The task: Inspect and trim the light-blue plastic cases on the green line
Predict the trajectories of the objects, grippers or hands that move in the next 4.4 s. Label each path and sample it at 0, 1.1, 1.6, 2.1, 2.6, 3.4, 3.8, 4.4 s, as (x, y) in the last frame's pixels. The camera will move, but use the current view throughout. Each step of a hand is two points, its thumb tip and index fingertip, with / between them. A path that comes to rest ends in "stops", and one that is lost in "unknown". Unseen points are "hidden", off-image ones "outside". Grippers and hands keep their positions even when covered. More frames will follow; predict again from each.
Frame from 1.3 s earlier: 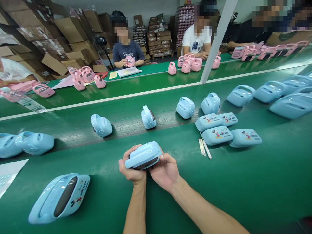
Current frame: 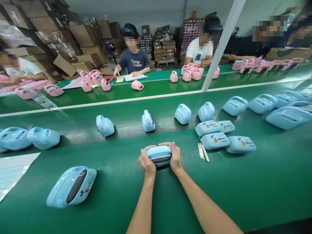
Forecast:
light-blue plastic case with handle: (159, 155) (164, 160) (157, 162) (164, 167) (159, 181) (206, 218) (206, 218) (184, 196)
light-blue plastic case with handle: (148, 122) (148, 122) (148, 122) (148, 122) (148, 122) (136, 121) (116, 149) (120, 153)
small yellowish flat blade: (201, 151) (201, 151) (201, 151) (201, 151) (190, 153) (207, 170) (207, 170) (188, 158)
white-handled trimming tool: (205, 153) (205, 153) (205, 153) (199, 149) (194, 145) (194, 153) (191, 155) (179, 167)
left hand: (141, 149)/(155, 147) (168, 163)/(156, 145) (174, 169)/(159, 143) (164, 163)/(160, 149) (170, 187)/(164, 156) (137, 121)/(133, 121) (117, 151)/(111, 150) (181, 203)/(179, 179)

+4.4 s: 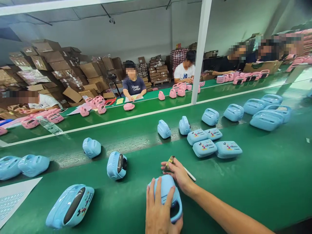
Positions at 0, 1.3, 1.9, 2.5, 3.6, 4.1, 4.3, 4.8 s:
light-blue plastic case with handle: (166, 195) (154, 180) (140, 186) (152, 161) (155, 176) stops
small yellowish flat blade: (170, 162) (173, 159) (175, 184) (170, 188) (135, 174) (129, 176) (127, 178) (127, 179)
left hand: (179, 218)/(174, 190) (164, 191)/(151, 172) (135, 192)/(132, 178) (160, 166)/(149, 154) (174, 188)/(168, 169) stops
right hand: (167, 161)/(167, 163) (179, 159)/(179, 161) (175, 184)/(169, 174) (175, 193)/(170, 181) (170, 183)/(169, 187) (171, 182)/(168, 186) (170, 183)/(167, 187) (169, 184)/(167, 189)

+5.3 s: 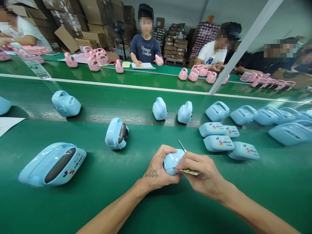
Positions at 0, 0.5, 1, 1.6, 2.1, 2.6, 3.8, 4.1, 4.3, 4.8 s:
light-blue plastic case with handle: (174, 162) (173, 161) (172, 161) (170, 160) (175, 159) (175, 157) (180, 151) (190, 114) (188, 109) (187, 103)
small yellowish flat blade: (189, 172) (194, 160) (189, 164) (186, 167) (203, 159) hidden (203, 158) stops
white-handled trimming tool: (184, 150) (184, 150) (184, 150) (184, 150) (184, 150) (195, 153) (197, 141) (197, 141) (197, 141) (185, 140)
left hand: (178, 175)/(176, 153) (180, 172)/(176, 152) (181, 172)/(176, 152) (181, 171)/(174, 151) (179, 168)/(174, 150) (177, 168)/(171, 147) (152, 134)/(155, 132) (155, 153)/(157, 150) (154, 153)/(159, 154) (155, 151)/(158, 152)
right hand: (184, 167)/(178, 175) (180, 163)/(183, 169) (180, 165)/(179, 171) (181, 164)/(178, 173) (206, 161)/(209, 149) (188, 162)/(189, 146) (181, 137)/(179, 140) (186, 105)/(188, 104) (182, 100)/(185, 98) (183, 145)/(182, 143)

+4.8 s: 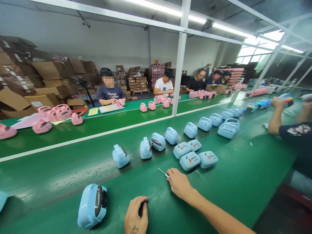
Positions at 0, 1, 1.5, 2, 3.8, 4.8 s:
light-blue plastic case with handle: (120, 156) hidden hidden hidden hidden outside
light-blue plastic case with handle: (146, 148) (146, 148) (146, 148) (146, 148) (146, 148) (40, 218)
light-blue Mickey cover panel: (190, 160) (190, 160) (190, 160) (190, 160) (189, 163) (178, 172)
white-handled trimming tool: (167, 175) (237, 174) (220, 153) (223, 164) stops
right hand: (170, 179)/(168, 177) (238, 176)/(232, 175) (224, 151)/(219, 151) (195, 165)/(185, 155) (197, 167)/(187, 159) (186, 172)/(174, 167)

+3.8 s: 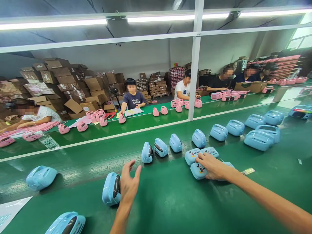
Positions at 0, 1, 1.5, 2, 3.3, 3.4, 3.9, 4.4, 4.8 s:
light-blue plastic case with handle: (147, 153) (83, 185) (84, 192) stops
light-blue plastic case with handle: (175, 143) (175, 143) (175, 143) (173, 141) (159, 190) (159, 194) (165, 208) (165, 215) (166, 216)
light-blue Mickey cover panel: (200, 170) (184, 177) (181, 179) (184, 175) (169, 192) (169, 196) (175, 212) (175, 218) (176, 218)
left hand: (140, 164)/(135, 160) (80, 183)/(75, 184) unknown
right hand: (209, 176)/(198, 165) (192, 178)/(181, 171) (191, 173)/(178, 174) (197, 170)/(184, 168) (165, 203)/(167, 182) (169, 206)/(167, 184) outside/(167, 192) outside/(167, 201) outside/(167, 199)

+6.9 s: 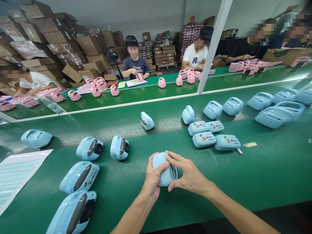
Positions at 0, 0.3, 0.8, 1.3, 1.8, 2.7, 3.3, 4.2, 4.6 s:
light-blue plastic case with handle: (164, 169) (168, 162) (171, 158) (169, 162) (169, 160) (168, 159) (166, 149) (165, 153) (165, 155)
light-blue Mickey cover panel: (170, 172) (166, 162) (171, 166) (169, 169) (170, 167) (171, 165) (171, 153) (165, 161) (166, 162)
left hand: (168, 160)/(159, 153) (161, 153)/(162, 151) (170, 172)/(163, 150) (169, 175)/(164, 152) (171, 168)/(161, 150) (166, 174)/(159, 143) (166, 146)/(162, 137) (153, 144)/(161, 143) (154, 147)/(163, 148)
right hand: (167, 193)/(162, 155) (177, 157)/(175, 137) (175, 174)/(175, 149) (171, 172)/(170, 151) (174, 170)/(171, 153) (177, 163)/(169, 152) (173, 146)/(170, 145) (166, 163)/(169, 142) (175, 147)/(166, 147)

